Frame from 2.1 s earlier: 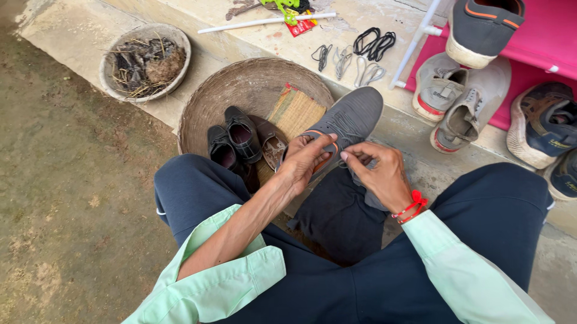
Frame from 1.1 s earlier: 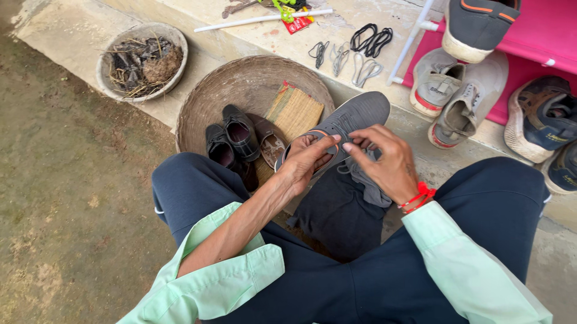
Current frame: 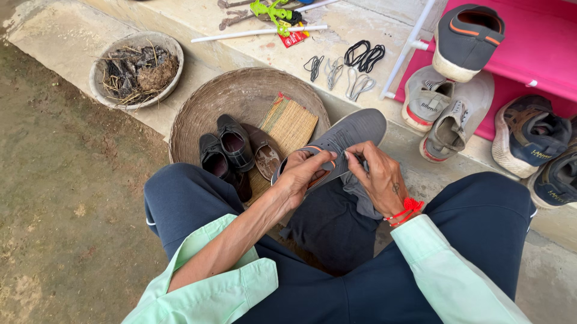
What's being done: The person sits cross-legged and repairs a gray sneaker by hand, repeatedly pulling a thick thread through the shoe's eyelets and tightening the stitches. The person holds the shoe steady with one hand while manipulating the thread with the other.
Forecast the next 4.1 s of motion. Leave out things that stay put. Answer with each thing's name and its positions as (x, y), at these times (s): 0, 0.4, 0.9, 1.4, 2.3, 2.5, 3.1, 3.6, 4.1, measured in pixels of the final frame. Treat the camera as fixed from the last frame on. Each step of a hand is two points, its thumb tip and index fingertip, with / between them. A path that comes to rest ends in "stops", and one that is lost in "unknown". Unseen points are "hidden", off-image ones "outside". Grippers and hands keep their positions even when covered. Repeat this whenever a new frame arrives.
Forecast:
gray sneaker with orange trim: (336, 146) (328, 157) (329, 152) (327, 145) (334, 158) (342, 174) (341, 176) (334, 163) (333, 155)
gray shoelace: (340, 151) (340, 153) (342, 150) (334, 147) (345, 159) (351, 171) (351, 171) (344, 161) (338, 157)
left hand: (332, 155)/(328, 157) (324, 158)/(323, 164) (318, 152)/(321, 156) (321, 151)/(316, 151) (335, 162)/(328, 156) (345, 182)/(338, 167) (342, 170)/(340, 168) (335, 159)/(328, 161) (338, 167)/(326, 152)
right hand: (349, 158)/(354, 153) (378, 135)/(384, 135) (370, 145)/(370, 136) (349, 172)/(350, 161) (369, 144)/(360, 157) (362, 149)/(354, 151) (361, 149)/(360, 136) (344, 176)/(350, 167) (344, 172)/(348, 167)

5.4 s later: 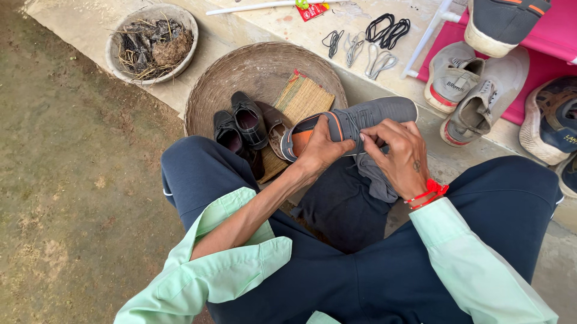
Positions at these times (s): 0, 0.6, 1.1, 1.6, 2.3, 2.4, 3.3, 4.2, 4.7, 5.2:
left hand: (354, 142)/(343, 124) (352, 141)/(342, 121) (354, 146)/(341, 121) (353, 142)/(339, 125) (356, 140)/(341, 120) (356, 141)/(340, 121) (354, 144)/(342, 122) (350, 135)/(333, 117) (353, 138)/(341, 120) (354, 136)/(340, 124)

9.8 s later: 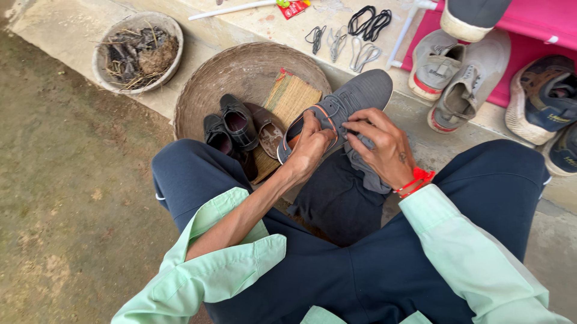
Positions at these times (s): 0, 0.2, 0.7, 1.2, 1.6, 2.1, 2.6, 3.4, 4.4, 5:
gray shoelace: (338, 115) (337, 118) (331, 124) (335, 126) (327, 128) (332, 127) (324, 133) (322, 144) (326, 147) (331, 146)
left hand: (332, 133)/(321, 123) (336, 135)/(321, 127) (329, 134)/(319, 122) (329, 138)/(329, 120) (333, 139)/(326, 124) (333, 141)/(331, 123) (332, 133)/(310, 115) (333, 135)/(326, 118) (333, 130)/(332, 129) (337, 131)/(327, 112)
right hand: (348, 137)/(346, 124) (351, 134)/(352, 124) (337, 150)/(336, 143) (355, 139)/(349, 130) (339, 149)/(339, 141) (353, 138)/(351, 130) (355, 147)/(344, 140) (351, 150)/(340, 146) (352, 138)/(345, 135) (361, 117)/(361, 105)

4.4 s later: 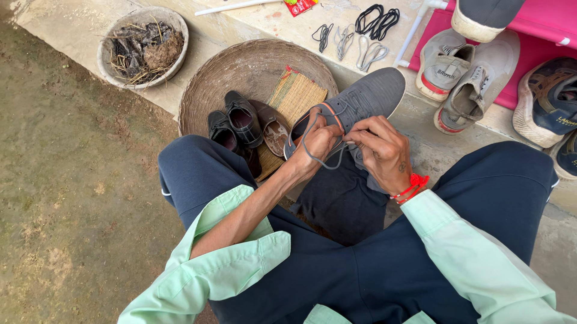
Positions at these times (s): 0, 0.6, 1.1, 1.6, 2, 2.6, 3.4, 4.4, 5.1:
gray sneaker with orange trim: (347, 110) (345, 114) (343, 117) stops
gray shoelace: (329, 148) (334, 147) (334, 147) (338, 149) (336, 146) (337, 145) (336, 145) (339, 145) (349, 147)
left hand: (336, 131)/(334, 130) (339, 132)/(330, 113) (339, 133)/(333, 119) (343, 132)/(331, 126) (340, 128)/(328, 121) (341, 128)/(329, 120) (340, 129)/(325, 122) (340, 128)/(327, 118) (342, 130)/(331, 113)
right hand: (355, 140)/(348, 136) (364, 119)/(364, 107) (360, 123)/(363, 119) (359, 127)/(361, 121) (355, 136)/(356, 125) (355, 137)/(350, 119) (354, 137)/(352, 124) (356, 132)/(357, 127) (384, 107)/(385, 107)

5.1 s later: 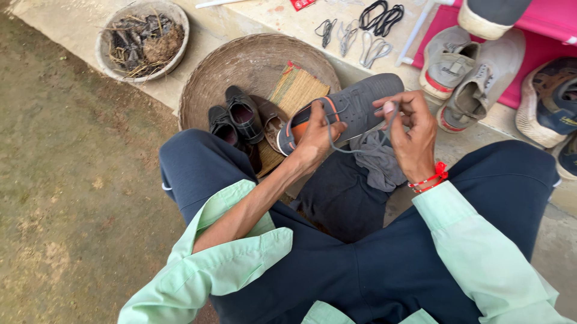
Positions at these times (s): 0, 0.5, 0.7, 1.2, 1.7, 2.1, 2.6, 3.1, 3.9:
gray sneaker with orange trim: (343, 112) (342, 113) (342, 114) (342, 110) (347, 120) (347, 122) stops
gray shoelace: (352, 144) (347, 144) (346, 145) (346, 122) (356, 121) (354, 122) (353, 127) (356, 126) (357, 129)
left hand: (344, 126)/(333, 109) (340, 115)/(333, 102) (339, 124)/(339, 103) (337, 112)/(336, 100) (350, 120)/(347, 110) (346, 121)/(345, 116) (350, 115)/(349, 133) (348, 113)/(343, 132) (354, 118)/(341, 137)
right hand: (389, 103)/(390, 103) (389, 126)/(372, 129) (401, 125)/(379, 116) (346, 135)/(352, 134) (359, 123)/(362, 118) (357, 125)/(357, 123) (357, 131)/(363, 136) (364, 121)/(356, 128) (365, 123)/(359, 132)

